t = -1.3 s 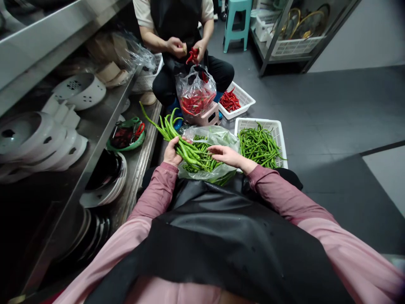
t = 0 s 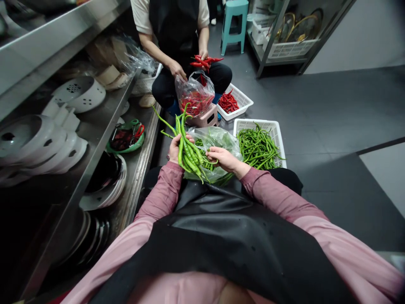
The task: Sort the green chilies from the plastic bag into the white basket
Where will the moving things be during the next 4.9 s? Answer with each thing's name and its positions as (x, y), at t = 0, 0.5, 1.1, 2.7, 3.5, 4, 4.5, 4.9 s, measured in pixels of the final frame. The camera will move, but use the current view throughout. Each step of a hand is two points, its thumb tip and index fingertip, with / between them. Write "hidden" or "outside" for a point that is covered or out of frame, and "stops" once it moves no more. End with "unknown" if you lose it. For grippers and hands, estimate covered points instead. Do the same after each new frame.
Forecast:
bunch of green chilies: (187, 149) (190, 148) (192, 148) hidden (195, 146) (194, 146) (197, 144) (195, 139)
right hand: (205, 151)/(209, 155) (204, 158)/(206, 161) (206, 159)/(208, 162) (212, 158)/(212, 165) (208, 159)/(215, 161) (215, 152)/(220, 157) (199, 157)/(202, 158) (207, 155)/(211, 159)

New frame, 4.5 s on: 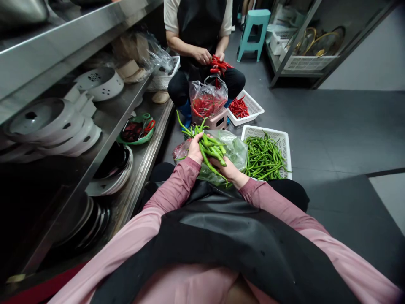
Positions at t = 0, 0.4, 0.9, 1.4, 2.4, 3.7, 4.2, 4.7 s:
bunch of green chilies: (207, 146) (205, 142) (196, 133) (189, 133) (185, 131) hidden hidden hidden
left hand: (204, 133)/(208, 134) (199, 128)/(203, 130) (194, 123)/(195, 126) (190, 125)/(189, 128) (198, 134)/(194, 134) (187, 149)/(185, 149) unknown
right hand: (209, 160)/(211, 161) (217, 159)/(220, 163) (217, 156)/(218, 159) (216, 157)/(222, 161) (213, 167)/(213, 161) unknown

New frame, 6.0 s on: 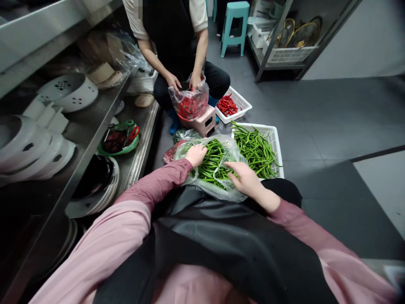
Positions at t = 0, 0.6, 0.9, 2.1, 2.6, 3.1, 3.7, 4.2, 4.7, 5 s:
clear plastic bag of green chilies: (214, 167) (215, 166) (216, 169) (224, 166) (223, 166) (222, 168) (215, 168) stops
bunch of green chilies: hidden hidden hidden hidden hidden (233, 160) (228, 145) (224, 138) (221, 127) (225, 132)
left hand: (204, 151)/(206, 147) (202, 175)/(205, 171) (208, 184)/(210, 177) (228, 170)/(233, 161) (230, 169)/(234, 163) (224, 165)/(229, 161) (228, 150)/(230, 144) (226, 146)/(228, 141) (227, 126)/(229, 122) (227, 141)/(228, 130)
right hand: (236, 176)/(235, 163) (241, 171)/(231, 169) (243, 178)/(234, 176) (247, 162)/(246, 160) (247, 162)/(245, 158) (243, 164)/(244, 155) (238, 162)/(237, 148) (236, 151)/(239, 140) (216, 157)/(221, 134) (220, 152)/(226, 137)

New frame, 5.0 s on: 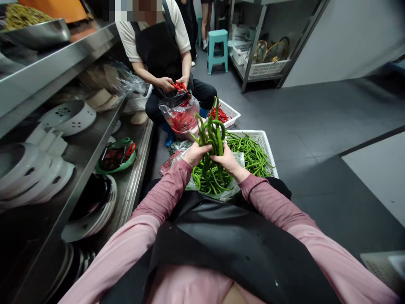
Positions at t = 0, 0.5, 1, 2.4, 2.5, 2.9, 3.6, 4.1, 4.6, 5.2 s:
bunch of green chilies: (211, 139) (205, 145) (206, 146) (207, 149) (206, 149) (206, 151) (208, 147) (210, 152) (213, 155) (216, 158)
left hand: (213, 147)/(213, 137) (215, 161)/(216, 155) (214, 160)/(214, 153) (221, 167)/(216, 162) (219, 168)/(215, 164) (217, 171)/(214, 167) (219, 169)/(215, 162) (222, 168)/(215, 166) (221, 173)/(217, 171) (222, 175)/(217, 173)
right hand: (209, 157)/(214, 143) (204, 164)/(209, 143) (204, 177)/(206, 146) (214, 160)/(210, 157) (211, 161)/(207, 155) (210, 163)/(208, 160) (205, 163)/(199, 162) (213, 160)/(219, 167) (215, 139)/(219, 138) (216, 136)/(217, 135)

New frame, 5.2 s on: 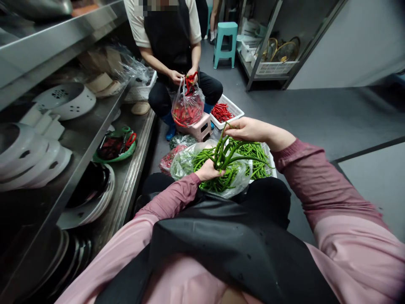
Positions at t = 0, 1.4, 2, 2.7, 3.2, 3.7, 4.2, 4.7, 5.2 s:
bunch of green chilies: (221, 155) (198, 137) (180, 137) (174, 139) (184, 141) (181, 140) (181, 143) (190, 153) (194, 154)
left hand: (227, 173)/(222, 170) (208, 150)/(208, 146) (174, 127)/(182, 128) (159, 126)/(170, 126) (168, 126)/(176, 129) (165, 127)/(175, 130) (167, 126)/(179, 129) (178, 137)/(185, 138) (187, 140)/(194, 141)
right hand: (227, 132)/(228, 131) (238, 157)/(234, 152) (226, 141)/(222, 144) (225, 157)/(221, 155) (218, 159)/(222, 165) (218, 167)/(224, 173) (254, 139)/(247, 155) (233, 131)/(236, 142) (210, 151)/(219, 157)

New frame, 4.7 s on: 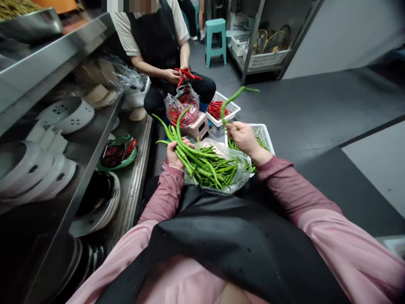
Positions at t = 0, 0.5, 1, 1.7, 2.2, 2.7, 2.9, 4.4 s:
bunch of green chilies: (187, 153) (191, 154) (189, 148) (189, 146) (188, 145) (194, 144) (194, 146) hidden
left hand: (174, 139)/(181, 139) (183, 141)/(190, 141) (177, 136)/(182, 136) (177, 133)/(182, 134) (173, 133)/(178, 134) (178, 133)/(183, 133) (180, 134)/(183, 135) unknown
right hand: (225, 127)/(230, 137) (206, 149)/(216, 154) (222, 158)/(222, 164) (217, 163)/(218, 166) (222, 166)/(224, 168) (212, 170)/(215, 170) (208, 174)/(211, 176) (207, 157)/(206, 159)

